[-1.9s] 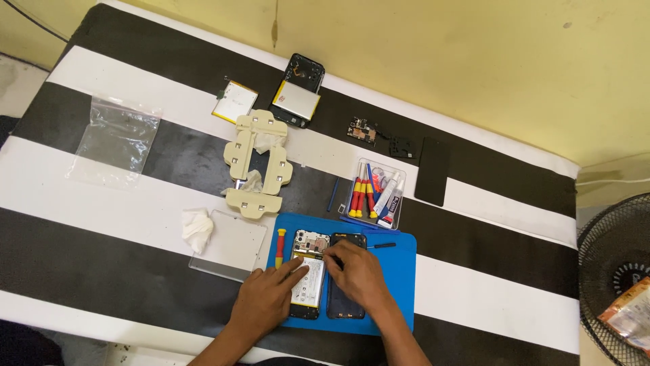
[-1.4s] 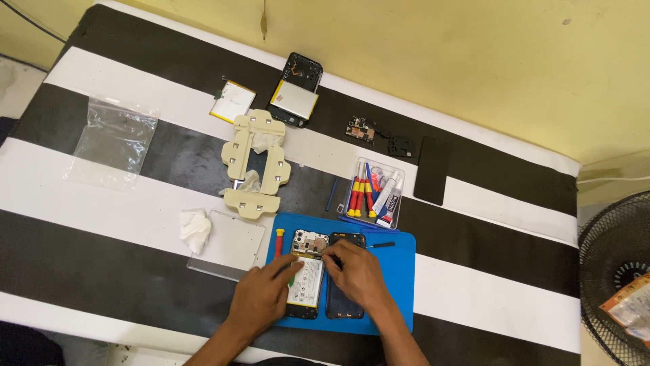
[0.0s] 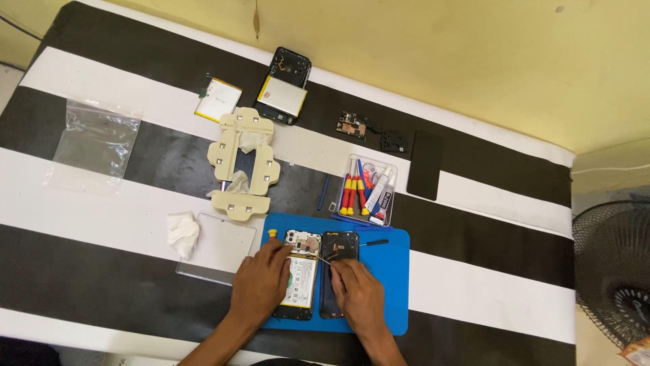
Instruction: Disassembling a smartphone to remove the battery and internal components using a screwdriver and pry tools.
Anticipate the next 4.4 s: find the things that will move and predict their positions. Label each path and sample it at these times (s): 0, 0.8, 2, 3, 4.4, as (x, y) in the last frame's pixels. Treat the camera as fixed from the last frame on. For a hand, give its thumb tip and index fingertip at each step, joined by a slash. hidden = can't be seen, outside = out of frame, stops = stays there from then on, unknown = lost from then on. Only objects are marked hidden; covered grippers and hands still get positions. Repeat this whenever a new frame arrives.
left hand: (289, 263)/(289, 248) (290, 262)/(289, 247) (287, 270)/(294, 249) (283, 276)/(302, 250) (285, 272)/(296, 248)

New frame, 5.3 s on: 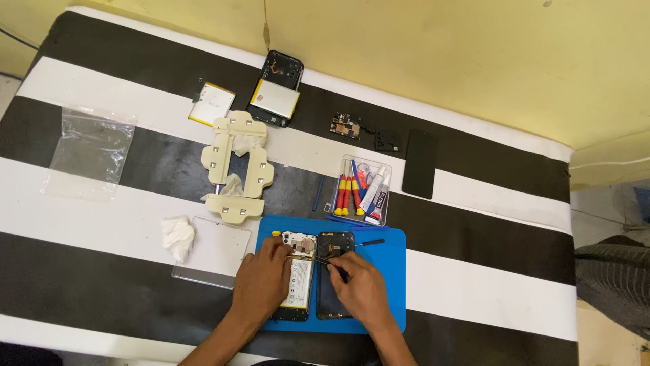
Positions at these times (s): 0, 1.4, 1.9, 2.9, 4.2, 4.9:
red and yellow screwdriver: (276, 234) (276, 234) (276, 234) (335, 255) (338, 249) (319, 253)
metal tweezers: (325, 261) (377, 268) (394, 279) stops
left hand: (290, 258)/(288, 249) (265, 258)/(265, 244) (276, 269)/(263, 264) (299, 277)/(309, 259) stops
right hand: (329, 267)/(328, 259) (375, 270)/(381, 257) (312, 248)/(314, 239) (339, 256)/(356, 236) (336, 254)/(355, 235) (320, 255)/(320, 236)

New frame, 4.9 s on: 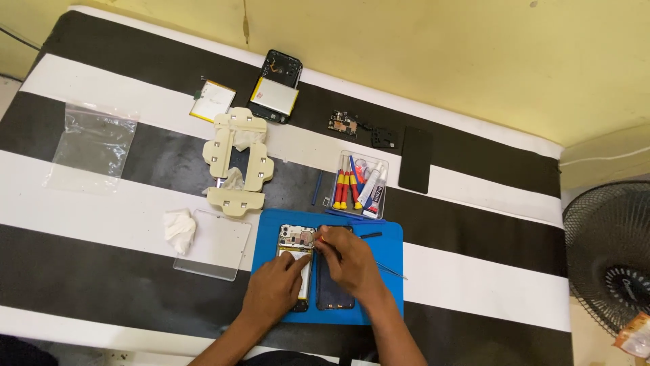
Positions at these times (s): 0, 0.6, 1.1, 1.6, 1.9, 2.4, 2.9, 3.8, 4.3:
red and yellow screwdriver: (320, 239) (317, 240) (318, 241) (320, 241) (323, 242) (330, 244) (365, 246) (415, 247) (415, 247)
left hand: (298, 272)/(308, 256) (322, 246)/(318, 236) (316, 245)/(328, 235) (320, 246)/(327, 235) (315, 245)/(318, 233) (289, 252)/(288, 243) (278, 257)/(286, 244) (279, 249)/(281, 247) (280, 248)/(281, 245)
right hand: (320, 246)/(320, 226) (317, 246)/(316, 238) (320, 247)/(318, 241) (319, 247)/(317, 235) (322, 247)/(321, 235) (335, 246)/(335, 233) (375, 251)/(378, 237) (350, 248)/(352, 237) (310, 250)/(308, 239)

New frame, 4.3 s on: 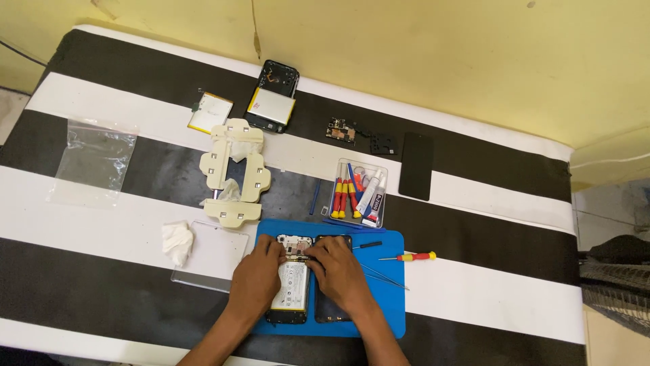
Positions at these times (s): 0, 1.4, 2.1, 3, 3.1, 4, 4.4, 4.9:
thin metal bracket strip: (296, 258) (294, 259) (291, 260) (298, 275) (305, 280) (327, 292) (329, 297) (330, 301)
left hand: (278, 259)/(279, 255) (283, 262)/(281, 258) (272, 266)/(273, 263) (282, 279)/(283, 282) (289, 281)/(289, 281) (311, 301)/(314, 290) (312, 306)/(316, 294) (313, 313)/(317, 299)
right hand: (308, 261)/(306, 250) (302, 261)/(303, 258) (313, 265)/(312, 259) (335, 272)/(336, 270) (340, 276)/(340, 274) (349, 295)/(347, 294) stops

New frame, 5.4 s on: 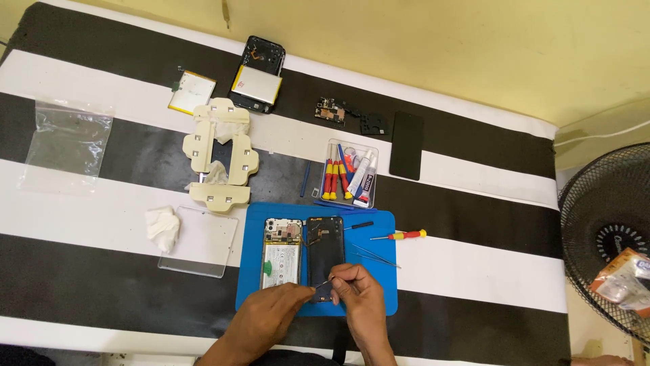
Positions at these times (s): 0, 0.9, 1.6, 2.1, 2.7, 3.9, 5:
thin metal bracket strip: (322, 284) (316, 281) (343, 265) stops
left hand: (306, 306)/(311, 292) (293, 283)/(303, 275) (230, 265)/(235, 253) (230, 266)/(234, 252) (273, 275)/(272, 263) (277, 242)/(286, 232) (273, 243)/(282, 229)
right hand: (335, 278)/(335, 279) (334, 277)/(333, 271) (360, 272)/(361, 267) (361, 271)/(362, 261) (362, 273)/(363, 267) stops

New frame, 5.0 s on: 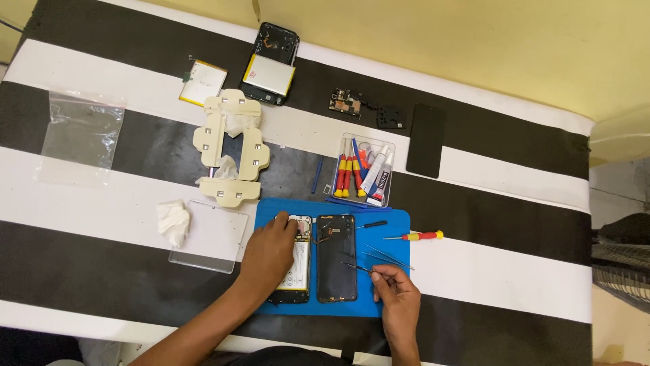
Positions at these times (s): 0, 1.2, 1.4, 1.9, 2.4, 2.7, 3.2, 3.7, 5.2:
red and yellow screwdriver: (422, 236) (422, 236) (422, 236) (422, 236) (422, 236) (410, 240) (411, 241) (410, 241) (422, 241)
thin metal bracket strip: (357, 267) (349, 274) (346, 277) (333, 280) (333, 281) (333, 281) (333, 281) (333, 281) hidden
left hand: (284, 240)/(293, 227) (328, 266)/(337, 255) (330, 264)/(343, 251) (317, 266)/(323, 248) (272, 259)/(275, 249) (271, 255)/(272, 245) (289, 259)/(293, 242) stops
right hand: (375, 275)/(373, 269) (363, 282)/(361, 275) (358, 285)/(358, 274) (351, 286)/(350, 277) (393, 245)/(395, 233) (414, 245)/(414, 231) (411, 248)/(413, 236) (408, 250)/(414, 237) (304, 258)/(303, 240)

